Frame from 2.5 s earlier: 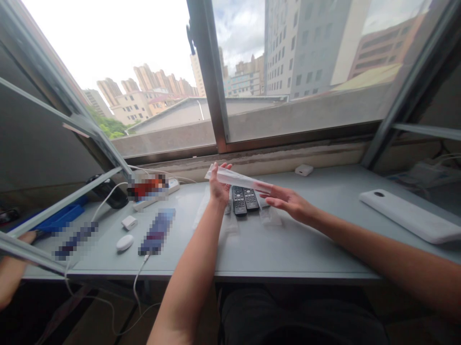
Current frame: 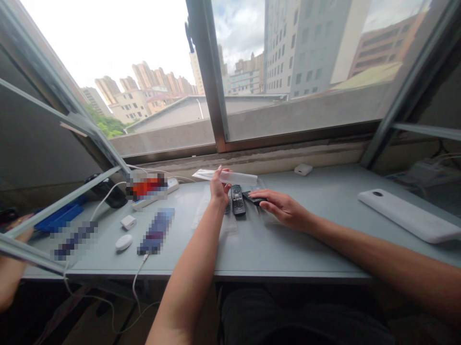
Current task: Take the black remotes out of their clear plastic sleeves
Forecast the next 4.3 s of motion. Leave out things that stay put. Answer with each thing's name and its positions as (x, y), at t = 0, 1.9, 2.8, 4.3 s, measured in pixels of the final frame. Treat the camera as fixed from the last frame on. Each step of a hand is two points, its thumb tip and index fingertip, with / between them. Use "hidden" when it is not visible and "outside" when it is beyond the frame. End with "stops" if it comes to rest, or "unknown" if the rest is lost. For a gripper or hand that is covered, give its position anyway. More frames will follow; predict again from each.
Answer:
black remote control: (254, 199) hidden (278, 187) (274, 186)
right hand: (261, 206)/(249, 199) (276, 177)/(272, 194) (276, 179)/(267, 182) (276, 179)/(268, 184)

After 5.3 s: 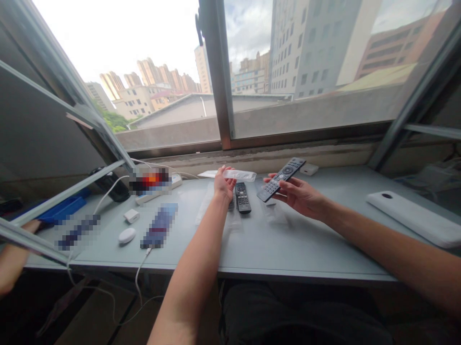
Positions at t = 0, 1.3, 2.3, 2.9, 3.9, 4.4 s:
black remote control: (281, 179) (281, 182) (276, 181) (277, 177) (270, 192) (271, 194)
left hand: (224, 167)/(228, 166) (224, 167)/(229, 166) (224, 167)/(229, 167) (224, 167)/(228, 166) (212, 167)/(219, 164) (229, 160)/(233, 159)
right hand: (277, 181)/(272, 177) (284, 174)/(275, 183) (281, 182)/(274, 180) (280, 179)/(274, 179) (274, 188)/(267, 191) (273, 190)/(270, 196)

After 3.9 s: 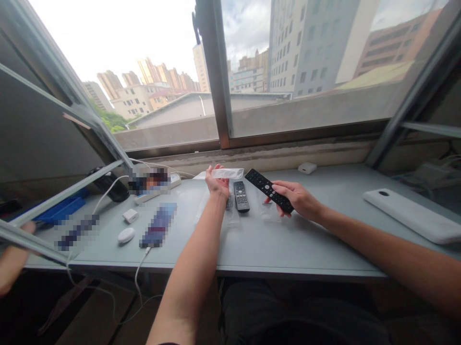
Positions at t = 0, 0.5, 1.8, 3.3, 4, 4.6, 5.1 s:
black remote control: (269, 191) (270, 193) (252, 172) (241, 163) (248, 170) (242, 163) (254, 166)
clear plastic sleeve: (226, 173) (229, 171) (242, 165) (245, 166) (255, 172) (247, 170) (257, 164)
left hand: (211, 166)/(218, 163) (227, 159)/(232, 158) (266, 177)/(265, 165) (263, 172)/(260, 171) (260, 169)/(260, 171) (261, 171)/(260, 168) (252, 172)/(252, 166)
right hand: (272, 186)/(265, 190) (272, 189)/(268, 195) (274, 181)/(265, 179) (280, 180)/(267, 177) (282, 172)/(272, 183) (267, 191)/(265, 195) (271, 187)/(269, 190)

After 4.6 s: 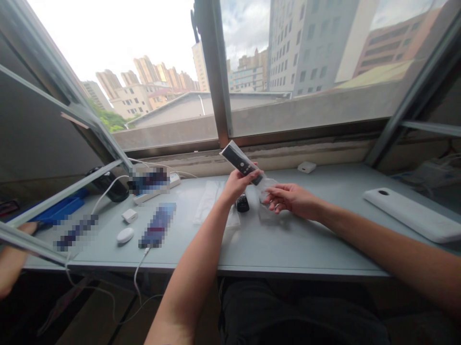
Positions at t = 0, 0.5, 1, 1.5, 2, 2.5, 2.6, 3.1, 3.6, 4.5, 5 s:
black remote control: (241, 163) (253, 165) (243, 173) (240, 170) (237, 168) (239, 168) (240, 168) (261, 168) (266, 164) (252, 187) (252, 196)
clear plastic sleeve: (246, 170) (256, 163) (250, 172) (242, 169) (238, 167) (241, 166) (242, 167) (261, 168) (266, 165) (254, 189) (252, 198)
left hand: (260, 171)/(259, 168) (252, 171)/(251, 166) (259, 175)/(257, 164) (245, 165)/(244, 162) (244, 166)/(241, 166) (244, 171)/(242, 169) (247, 172)/(245, 170) (265, 175)/(265, 179) (259, 166)/(257, 165) (242, 172)/(233, 165) (253, 183)/(254, 183)
right hand: (266, 191)/(264, 194) (270, 186)/(268, 190) (271, 186)/(268, 189) (271, 186)/(268, 189) (270, 187)/(269, 189) (273, 181)/(275, 172) (273, 181)/(279, 163) (272, 181)/(271, 181) (275, 179)/(274, 181) (267, 201)/(263, 200) (263, 211)/(254, 211)

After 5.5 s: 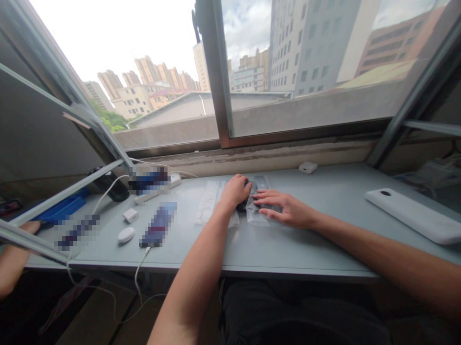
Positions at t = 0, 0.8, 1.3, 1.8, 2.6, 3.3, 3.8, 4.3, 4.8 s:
clear plastic sleeve: (254, 202) (263, 205) stops
clear plastic sleeve: (267, 195) (267, 195) (267, 195) (267, 195) (267, 195) (269, 192) (267, 194) (232, 166) (246, 173)
left hand: (251, 184)/(250, 183) (243, 174)/(239, 175) (236, 179)/(223, 187) (235, 180)/(224, 186) (235, 180)/(227, 182) (256, 183)/(263, 182) (263, 187)/(264, 186) (230, 157)/(243, 162) (245, 162)/(248, 160)
right hand: (261, 214)/(252, 206) (262, 212)/(251, 199) (263, 209)/(252, 205) (263, 206)/(253, 203) (263, 205)/(253, 204) (266, 196)/(264, 174) (270, 187)/(269, 187) (279, 179)/(275, 170) (268, 188)/(268, 175)

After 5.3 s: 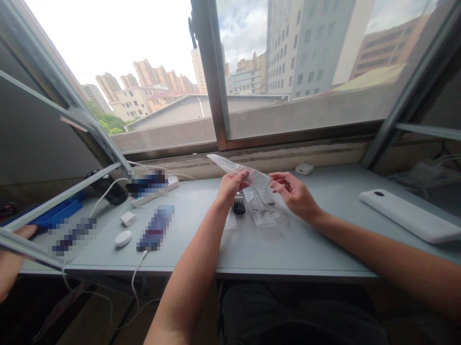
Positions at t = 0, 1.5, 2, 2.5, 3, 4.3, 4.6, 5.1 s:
clear plastic sleeve: (243, 174) (239, 176) (244, 177) (255, 178) (250, 174) (242, 182) (238, 181) (238, 182)
left hand: (250, 171)/(251, 171) (250, 172)/(246, 169) (258, 176)/(255, 174) (270, 186)/(270, 174) (249, 165)/(255, 164) (215, 166)/(223, 160) (212, 166)/(221, 160) (210, 169)/(218, 163)
right hand: (272, 182)/(270, 177) (268, 192)/(257, 184) (266, 194)/(257, 188) (264, 201)/(252, 185) (269, 199)/(256, 178) (263, 213)/(252, 187) (263, 214)/(251, 188) (264, 209)/(252, 187)

